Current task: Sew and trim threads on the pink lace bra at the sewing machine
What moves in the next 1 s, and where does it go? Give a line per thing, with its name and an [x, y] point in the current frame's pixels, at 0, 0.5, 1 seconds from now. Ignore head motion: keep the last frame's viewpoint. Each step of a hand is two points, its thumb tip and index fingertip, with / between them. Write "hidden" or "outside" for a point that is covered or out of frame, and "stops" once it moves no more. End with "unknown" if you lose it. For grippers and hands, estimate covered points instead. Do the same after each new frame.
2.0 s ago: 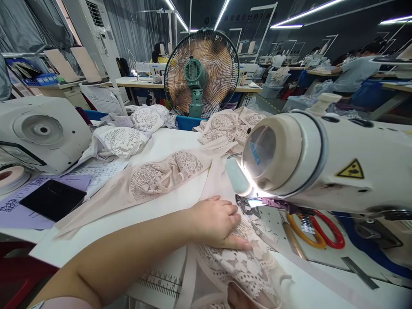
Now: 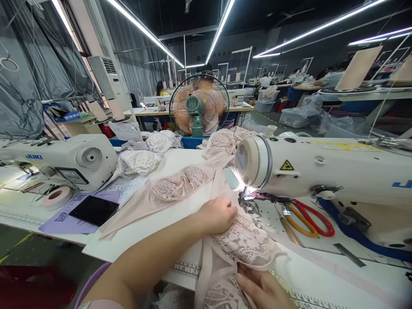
pink lace bra: [232, 257] [226, 256] [218, 240]
left hand: [233, 218]/[228, 217] [213, 220]/[209, 217] [222, 201]/[218, 207]

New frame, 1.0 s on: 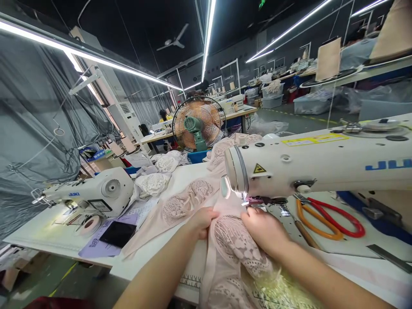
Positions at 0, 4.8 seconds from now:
pink lace bra: [229, 253] [242, 270]
left hand: [227, 212]/[225, 218] [258, 242]/[252, 223]

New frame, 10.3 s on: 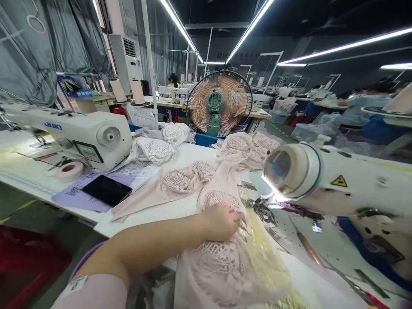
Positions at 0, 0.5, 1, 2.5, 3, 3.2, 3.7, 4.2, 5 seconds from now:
pink lace bra: [216, 245] [224, 281] [220, 288] hidden outside outside outside outside outside
scissors with orange and red handles: hidden [290, 272] hidden hidden outside outside outside outside outside
left hand: [234, 228]/[233, 228] outside outside unknown

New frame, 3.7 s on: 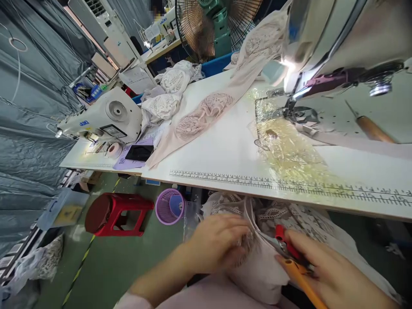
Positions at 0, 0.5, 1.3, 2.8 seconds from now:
pink lace bra: [257, 262] [268, 261] [322, 263] [315, 260]
scissors with orange and red handles: [288, 256] [358, 279] [405, 268] [363, 229]
left hand: [243, 248]/[241, 253] [239, 240]/[222, 240] [347, 257]/[311, 247] [339, 239]/[298, 228]
right hand: [282, 268]/[279, 258] [323, 265]/[352, 282] [363, 259]/[396, 265] [348, 239]/[382, 246]

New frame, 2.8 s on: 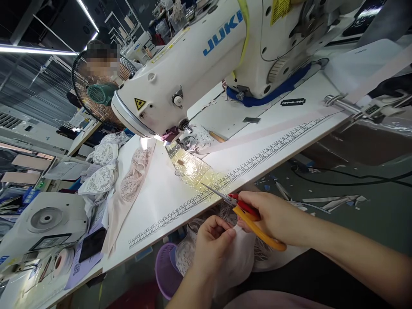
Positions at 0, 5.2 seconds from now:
pink lace bra: [237, 257] [215, 286]
left hand: [236, 229]/[227, 232] [200, 263]/[197, 266]

